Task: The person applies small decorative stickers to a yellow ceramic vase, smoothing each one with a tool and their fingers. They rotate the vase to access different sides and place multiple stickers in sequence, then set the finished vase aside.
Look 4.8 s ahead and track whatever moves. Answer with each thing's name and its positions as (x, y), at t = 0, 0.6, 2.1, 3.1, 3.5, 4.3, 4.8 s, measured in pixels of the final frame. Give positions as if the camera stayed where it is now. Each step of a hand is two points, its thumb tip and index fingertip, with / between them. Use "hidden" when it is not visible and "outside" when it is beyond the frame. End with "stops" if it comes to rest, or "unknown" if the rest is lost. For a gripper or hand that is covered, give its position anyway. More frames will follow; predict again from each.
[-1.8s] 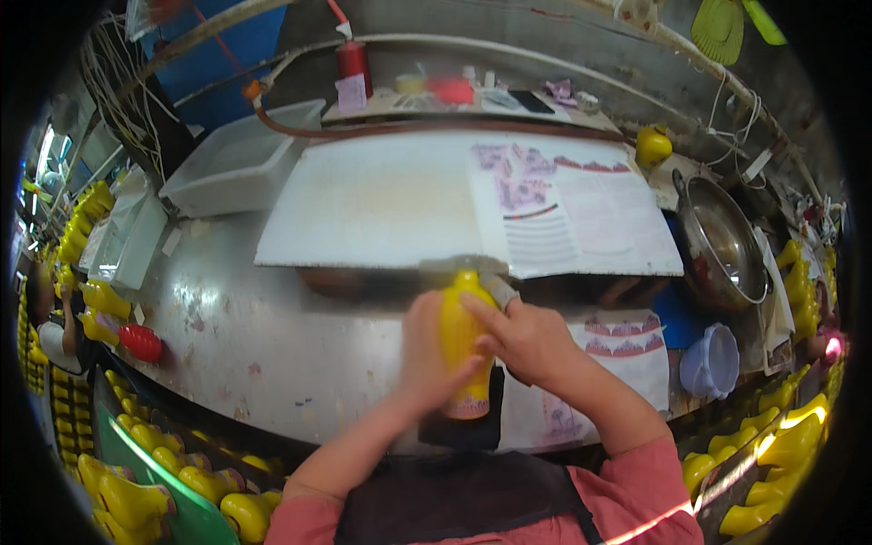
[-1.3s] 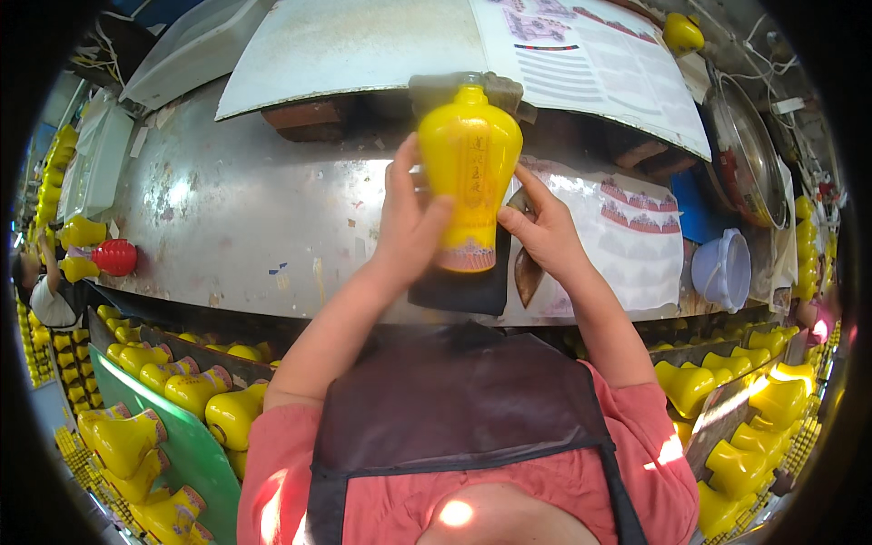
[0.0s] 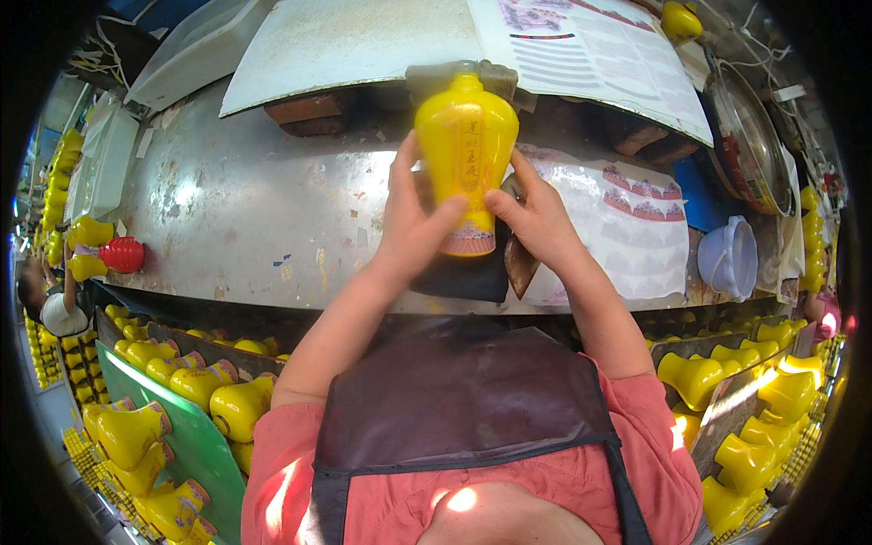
flat brown scraper: (520, 262) (480, 169) (507, 203) (511, 203) (510, 204) (548, 161) (449, 208)
left hand: (462, 202)/(416, 134) (439, 189)/(411, 138) (455, 108)/(453, 92) (451, 113)/(455, 97) (445, 116)/(454, 98) (449, 113)/(456, 94) (436, 99)/(456, 89)
right hand: (495, 183)/(504, 143) (512, 187)/(496, 176) (485, 142)/(479, 103) (487, 156)/(482, 102) (486, 155)/(482, 101) (540, 120)/(536, 102) (465, 244)/(455, 234)

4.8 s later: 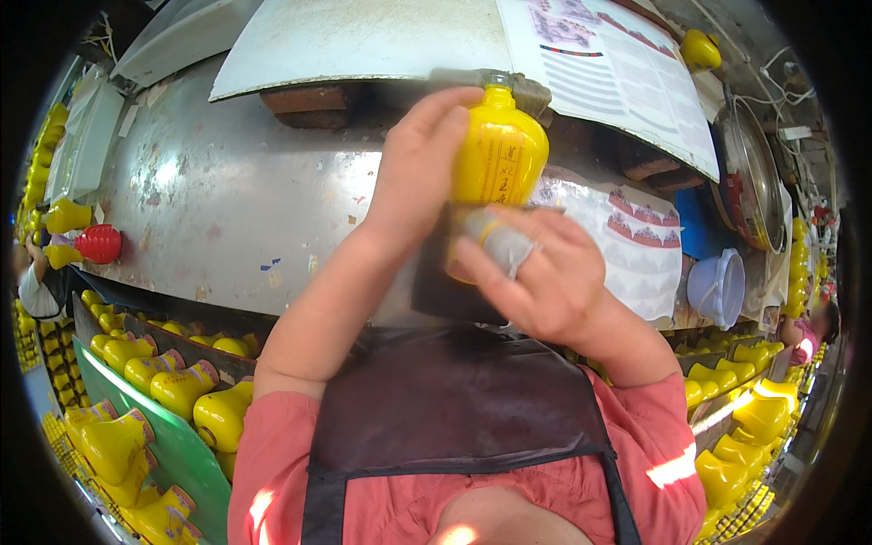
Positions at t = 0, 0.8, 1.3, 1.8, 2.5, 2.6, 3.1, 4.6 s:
flat brown scraper: (466, 232) (494, 247) (533, 210) (529, 134) (517, 118) (503, 103) (514, 99) (507, 226)
left hand: (461, 108)/(481, 98) (487, 139)/(460, 102) (475, 182)/(424, 116) (502, 215)/(425, 123) (509, 219)/(436, 127) (509, 219)/(438, 125) (508, 133)/(475, 103) (482, 121)/(473, 98)
right hand: (479, 270)/(471, 261) (518, 267)/(501, 259) (535, 214)/(552, 197) (533, 126)/(540, 98) (522, 95)/(521, 74) (507, 88)/(506, 69) (517, 85)/(517, 71) (533, 240)/(525, 230)

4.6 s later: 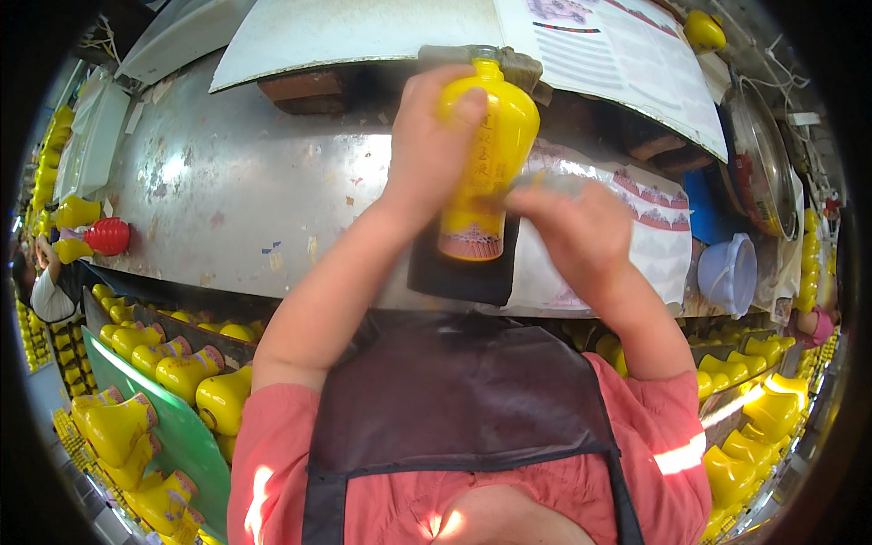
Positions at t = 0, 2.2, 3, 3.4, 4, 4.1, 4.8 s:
flat brown scraper: (501, 200) (524, 249) (554, 200) (566, 191) (501, 69) (523, 68) (457, 242)
left hand: (473, 97)/(465, 75) (465, 165)/(411, 99) (500, 173)/(467, 87) (504, 177)/(445, 86) (498, 131)/(466, 76) (491, 109)/(472, 81) (451, 77)/(474, 77)
right hand: (530, 215)/(518, 204) (496, 190)/(522, 136) (512, 144)/(502, 90) (529, 122)/(514, 87) (511, 66)/(496, 36) (530, 73)/(519, 51) (492, 249)/(473, 234)

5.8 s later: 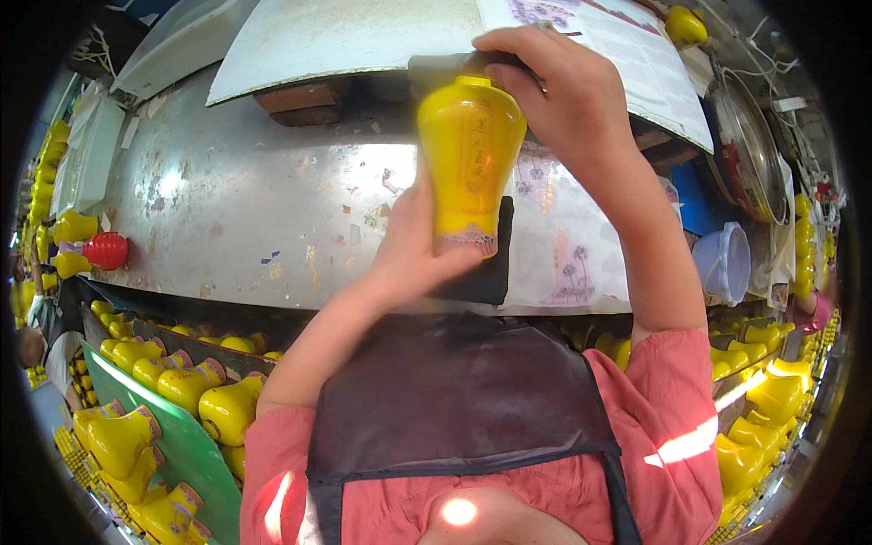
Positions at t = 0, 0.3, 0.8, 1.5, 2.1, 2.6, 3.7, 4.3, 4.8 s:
yellow ceramic vase: (470, 159) (470, 157) (460, 152) (462, 160) (458, 164) (455, 171) (458, 172) (458, 164) (467, 157)
flat brown scraper: (499, 67) (455, 230) (495, 220) (578, 228) (605, 220) (586, 109) (612, 123) (633, 166) (648, 170)
purple flower sticker: (542, 12) (542, 12) (542, 12) (542, 12) (542, 12) (542, 12) (588, 40) (622, 77) (625, 94)
thin curved strip sticker: (550, 33) (550, 33) (550, 33) (550, 33) (550, 33) (549, 34) (547, 59) stops
left hand: (477, 242)/(435, 147) (474, 244)/(446, 162) (452, 236)/(430, 167) (451, 160)/(408, 108) (442, 178)/(411, 120) (441, 188)/(408, 131) (443, 188)/(408, 135) (444, 179)/(418, 122) (456, 164)/(421, 106)
right hand: (500, 73)/(491, 51) (487, 226)/(476, 222) (505, 228)/(501, 213) (570, 173)/(567, 164) (603, 161)/(600, 156) (584, 56)/(574, 42) (605, 73)/(589, 67) (626, 111)/(624, 102) (634, 109)/(636, 110)

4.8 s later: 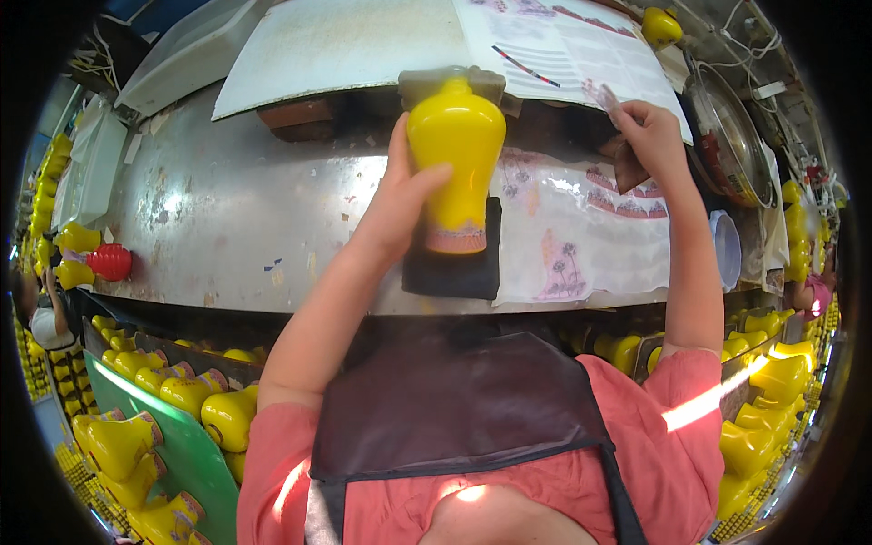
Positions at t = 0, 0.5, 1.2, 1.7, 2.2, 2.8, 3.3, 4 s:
flat brown scraper: (629, 166) hidden hidden (514, 206) (506, 238) (516, 245) (517, 247) (501, 249)
purple flower sticker: (601, 95) (479, 123) (460, 160) stops
left hand: (445, 170)/(412, 118) (445, 159)/(420, 117) (435, 141)/(413, 112) (453, 187)/(409, 129) (442, 192)/(405, 136) (417, 174)/(394, 127) (439, 181)/(399, 123) (456, 175)/(448, 108)
right hand: (611, 109)/(614, 111) (506, 166)/(488, 144) (488, 220)/(473, 192) (475, 145)/(460, 99) (473, 192)/(504, 116) (490, 183)/(509, 123) (485, 192)/(504, 127) (476, 192)/(508, 127)

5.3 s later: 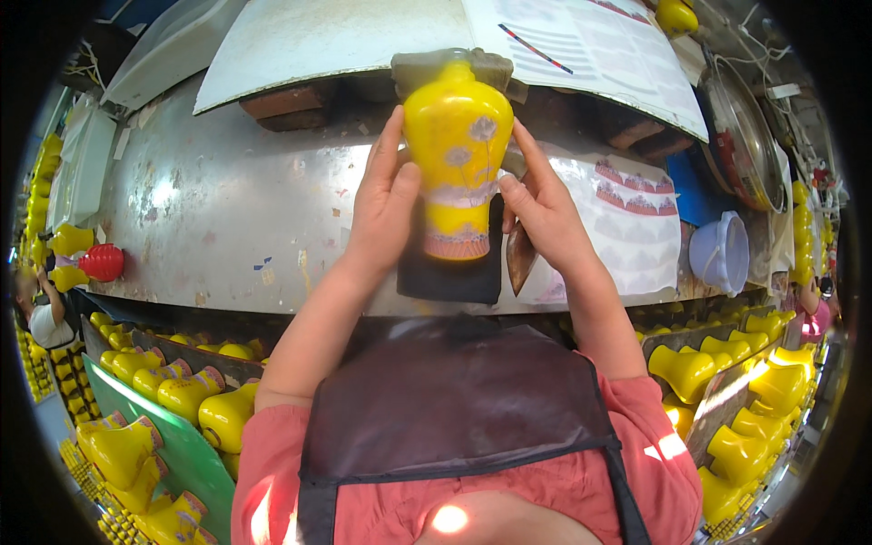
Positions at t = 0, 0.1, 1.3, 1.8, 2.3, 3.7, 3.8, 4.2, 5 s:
flat brown scraper: (520, 256) (520, 255) (503, 232) (524, 228) (543, 224) (514, 250) (509, 251) stops
purple flower sticker: (461, 159) (460, 158) (476, 161) (461, 165) (467, 164) (456, 160) (457, 161) (455, 162) (440, 163)
left hand: (412, 168)/(399, 113) (412, 169)/(398, 114) (454, 190)/(400, 120) (451, 200)/(404, 125) (437, 193)/(396, 122) (431, 188)/(395, 121) (434, 189)/(396, 122) (433, 187)/(391, 120) (445, 181)/(418, 103)
right hand: (499, 184)/(511, 125) (500, 182)/(512, 124) (487, 166)/(485, 99) (464, 167)/(433, 108) (503, 150)/(508, 86) (484, 187)/(511, 117) (482, 188)/(512, 118) (485, 184)/(511, 115) (479, 191)/(514, 116)

